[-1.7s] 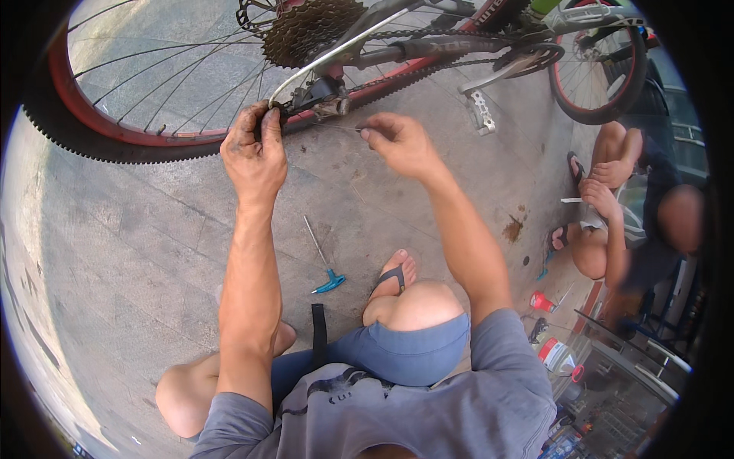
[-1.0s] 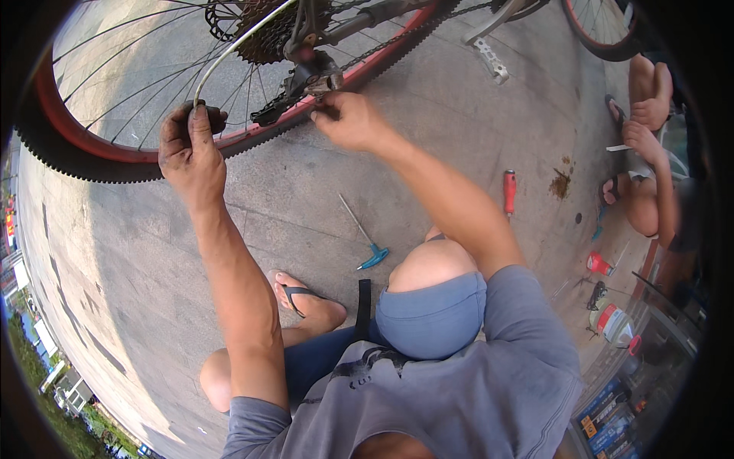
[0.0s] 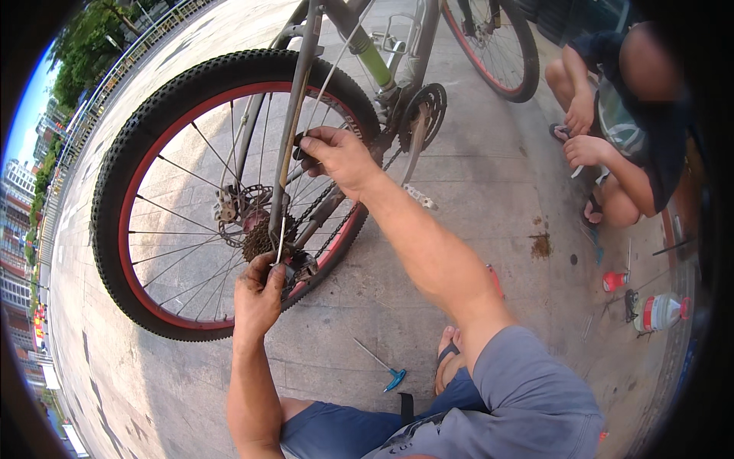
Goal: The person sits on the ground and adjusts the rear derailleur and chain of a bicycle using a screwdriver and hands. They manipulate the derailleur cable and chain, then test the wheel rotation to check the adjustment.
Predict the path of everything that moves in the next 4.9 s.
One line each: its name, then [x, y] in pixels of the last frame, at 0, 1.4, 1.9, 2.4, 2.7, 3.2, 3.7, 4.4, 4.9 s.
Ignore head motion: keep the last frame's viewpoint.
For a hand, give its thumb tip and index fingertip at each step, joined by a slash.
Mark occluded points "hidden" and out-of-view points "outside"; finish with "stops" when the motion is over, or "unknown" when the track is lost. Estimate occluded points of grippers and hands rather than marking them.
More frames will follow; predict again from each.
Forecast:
white cable housing with black end caps: [281, 241] [280, 236] [280, 235] [279, 235] [280, 235] [270, 259] stops
longer white cable housing: [341, 55] [348, 54] [343, 48] [339, 29] [342, 22] [323, 21] [336, 16] [335, 28] hidden
thin steel shift cable: [310, 120] [303, 161] [303, 157] [301, 163] [305, 162] [305, 163] [288, 151] [294, 121] [307, 136]
left hand: [280, 265]/[283, 258] [276, 256]/[274, 259] [276, 256]/[274, 259] [278, 254]/[276, 258] [277, 256]/[275, 260] [273, 170]/[265, 153] [318, 33]/[307, 33] [283, 143]/[282, 139] [264, 298]/[263, 290]
right hand: [302, 141]/[298, 143] [322, 103]/[317, 102] [318, 101]/[316, 98] [315, 92]/[314, 94] [322, 91]/[322, 94] [323, 92]/[325, 97] [295, 101]/[294, 100] [307, 96]/[302, 95] [328, 52]/[326, 49]

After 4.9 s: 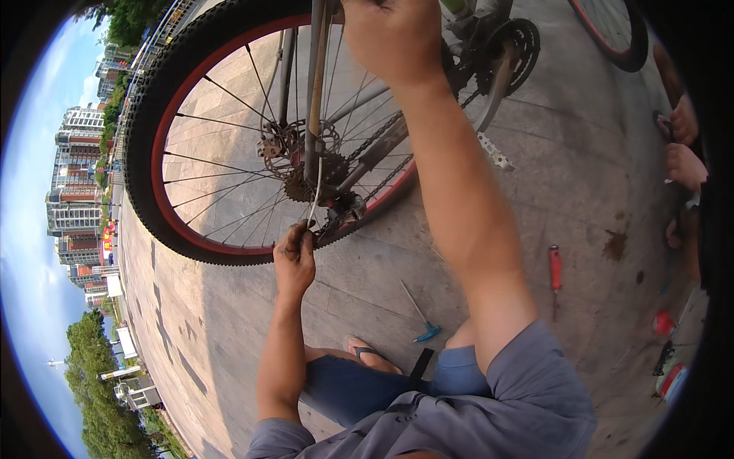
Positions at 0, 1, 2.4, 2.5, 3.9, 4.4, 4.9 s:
thin steel shift cable: [331, 80] [335, 62] [330, 21] [330, 21] outside [314, 5] [327, 0]
left hand: [307, 234]/[308, 226] [301, 207]/[297, 195] [324, 68]/[330, 78] [319, 68]/[327, 79] [276, 53]/[308, 50] [266, 52]/[307, 48] [286, 68]/[323, 50]

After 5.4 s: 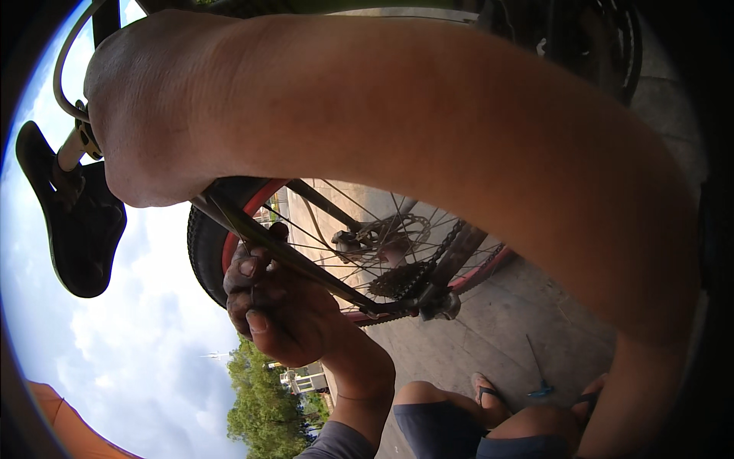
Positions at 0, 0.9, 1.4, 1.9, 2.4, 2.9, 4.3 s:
longer white cable housing: [64, 52] [114, 52] [120, 73] [202, 42] [245, 13] outside [299, 2]
thin steel shift cable: [224, 216] hidden hidden hidden [231, 229] [252, 219] [251, 212]
left hand: [254, 327]/[267, 295] [252, 332]/[262, 304] [252, 329]/[264, 308] [278, 310]/[302, 297] [294, 283]/[310, 277] [289, 273]/[310, 274] [291, 258]/[311, 261]
right hand: [163, 154]/[163, 144] [177, 161]/[190, 163] [178, 165]/[183, 160] [127, 169]/[170, 167] outside/[238, 12] outside [255, 37]/[261, 9]

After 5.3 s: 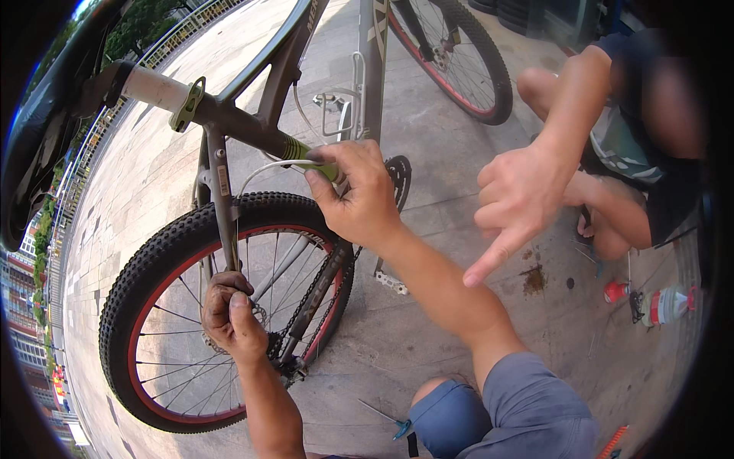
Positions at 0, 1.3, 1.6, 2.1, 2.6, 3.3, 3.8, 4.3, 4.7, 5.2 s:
white cable housing with black end caps: hidden [230, 390] [230, 390] [230, 390] [230, 390] [230, 390] [230, 390] [251, 378] [219, 381] outside
longer white cable housing: [296, 162] [327, 144] [320, 149] [328, 172] [329, 191] [309, 170] [310, 162] [305, 159] [324, 128] [321, 115]
thin steel shift cable: [235, 247] [247, 239] [245, 244] [240, 253] [245, 251] [246, 251] [288, 263] [264, 302] [220, 307] [185, 391]
left hand: [240, 295]/[243, 304] [259, 278]/[260, 287] [258, 282]/[260, 291] [244, 296]/[249, 307] [255, 301]/[256, 312] [273, 300]/[271, 306] [312, 294]/[287, 280] [270, 382]/[258, 371] [229, 396]/[218, 386] outside
right hand: [313, 173]/[317, 154] [328, 87]/[322, 76] [320, 130]/[325, 127] [257, 193]/[253, 202] [244, 204]/[241, 198] [249, 181]/[250, 184] [332, 113]/[303, 119] [342, 64]/[310, 73] outside outside

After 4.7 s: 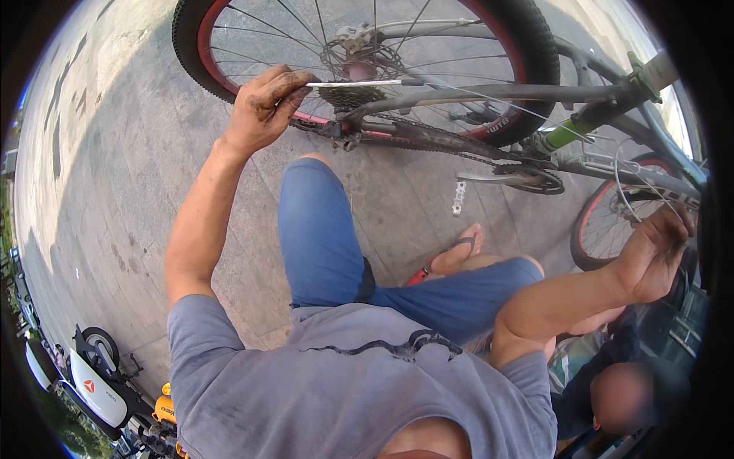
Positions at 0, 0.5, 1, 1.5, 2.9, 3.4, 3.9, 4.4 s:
white cable housing with black end caps: [350, 84] [182, 125] [150, 212] [178, 251] hidden [270, 189] stops
longer white cable housing: [619, 184] [625, 180] [629, 171] hidden [410, 173] [266, 150] [180, 239] [225, 264]
thin steel shift cable: [505, 103] [388, 72] [277, 149] [431, 167] [520, 137] [398, 128] [412, 165] [415, 138]
left hand: [303, 92]/[314, 76] [165, 141]/[165, 131] [144, 233]/[143, 235] [187, 266]/[187, 269] [344, 192]/[350, 188] [223, 169]/[227, 159] [175, 250]/[174, 246] [221, 287]/[222, 287]
right hand: [688, 244]/[691, 229] [699, 228]/[701, 216] unknown

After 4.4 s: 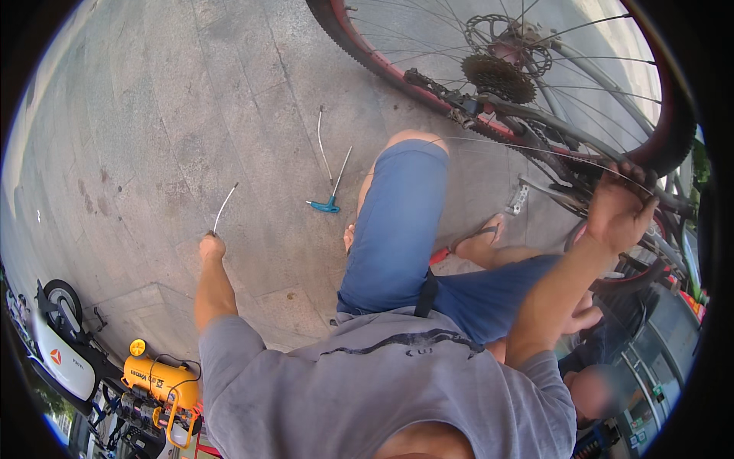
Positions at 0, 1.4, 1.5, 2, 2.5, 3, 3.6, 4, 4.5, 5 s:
white cable housing with black end caps: [321, 143] [313, 113] [323, 166] [285, 106] [531, 229] [563, 293] hidden hidden hidden hidden
longer white cable housing: [221, 210] [260, 208] [260, 208] hidden hidden hidden hidden hidden hidden hidden
thin steel shift cable: [539, 150] [540, 162] [533, 158] [532, 196] [382, 129] [490, 194] hidden hidden hidden [573, 155]
left hand: [213, 237]/[212, 236] [316, 116]/[314, 115] [312, 123]/[314, 123] [248, 30]/[263, 25] [361, 54]/[394, 78] [511, 185]/[507, 183] [497, 159]/[483, 155] [528, 184]/[500, 181] [530, 154]/[500, 154] [528, 172]/[498, 151]
right hand: [656, 202]/[648, 175] [585, 156]/[563, 122] [568, 150]/[544, 119] [562, 184]/[540, 165] [504, 197]/[492, 186] [527, 228]/[532, 211] [577, 195]/[574, 178] [564, 188]/[563, 167] [559, 167]/[555, 150] [558, 190]/[562, 175]

